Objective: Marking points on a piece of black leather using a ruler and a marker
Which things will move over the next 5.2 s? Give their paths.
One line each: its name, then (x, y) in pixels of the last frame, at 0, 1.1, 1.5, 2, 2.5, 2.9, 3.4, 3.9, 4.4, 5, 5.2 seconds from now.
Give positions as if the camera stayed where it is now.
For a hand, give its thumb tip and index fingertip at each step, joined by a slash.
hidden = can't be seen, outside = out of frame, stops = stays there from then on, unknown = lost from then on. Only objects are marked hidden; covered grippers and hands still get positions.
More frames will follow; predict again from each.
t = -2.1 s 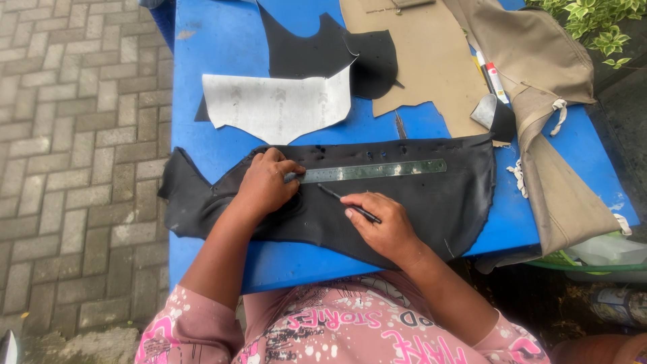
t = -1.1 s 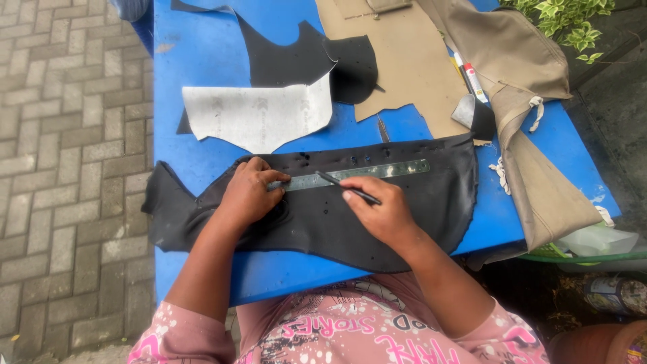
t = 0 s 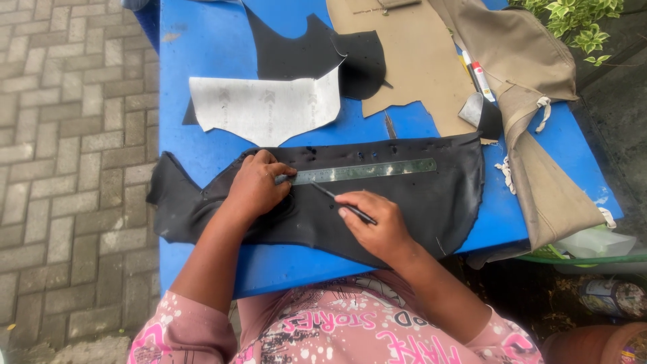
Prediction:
black marker pen: (344, 203) (407, 183) (322, 166) (438, 156) (424, 175) (401, 178) (460, 174) (339, 187) (467, 177) (348, 167) (370, 162)
left hand: (286, 184)/(289, 174) (344, 221)/(337, 181) (364, 225)/(343, 183) (363, 218)/(342, 178) (352, 208)/(338, 174) (343, 207)/(336, 179) (343, 201)/(335, 173) (302, 160)/(307, 155) (322, 174)/(310, 161) (356, 215)/(343, 183) (357, 215)/(342, 183)
right hand: (342, 207)/(335, 199) (402, 183)/(398, 176) (320, 166)/(315, 161) (432, 154)/(427, 150) (424, 174)/(416, 165) (401, 176)/(394, 171) (461, 170)/(454, 165) (335, 188)/(329, 182) (468, 177)/(463, 168) (346, 165)/(341, 158) (370, 160)/(363, 156)

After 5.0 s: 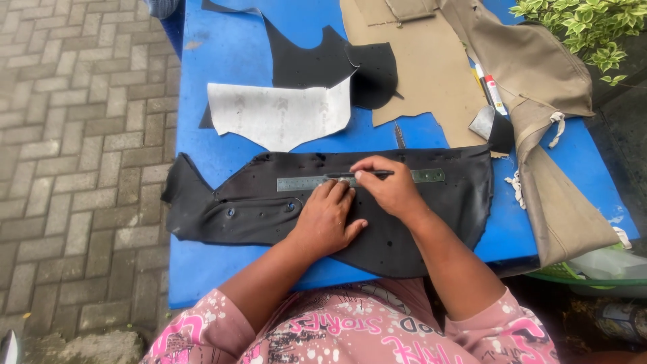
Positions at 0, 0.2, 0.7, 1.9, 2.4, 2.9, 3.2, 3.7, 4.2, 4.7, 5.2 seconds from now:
black marker pen: (359, 174) (380, 170) (483, 172) (375, 206) (437, 202) (386, 209) (368, 203) (479, 200) (354, 213) (481, 204) (357, 214)
left hand: (365, 222)/(353, 190) (366, 222)/(352, 190) (365, 221)/(352, 190) (327, 176)/(335, 168) stops
right hand: (357, 172)/(352, 165) (381, 167)/(374, 164) (484, 171)/(480, 160) (373, 207)/(367, 201) (435, 207)/(432, 199) (386, 213)/(381, 206) (368, 206)/(362, 200) (476, 201)/(473, 192) (349, 212)/(343, 205) (479, 206)/(478, 196) (354, 216)/(348, 207)

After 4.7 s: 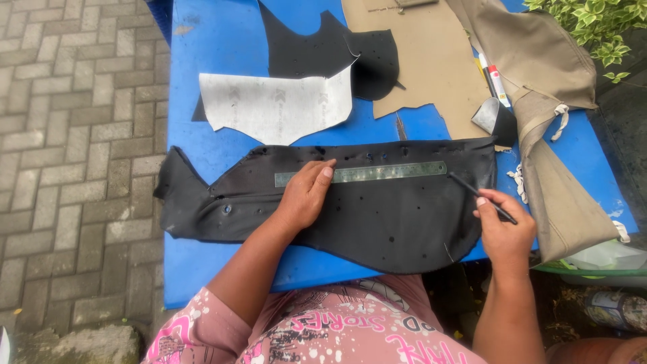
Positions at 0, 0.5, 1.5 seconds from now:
black marker pen: (483, 198) (359, 209) (355, 213)
right hand: (481, 200)/(480, 190) (355, 211)/(349, 202) (350, 215)/(344, 207)

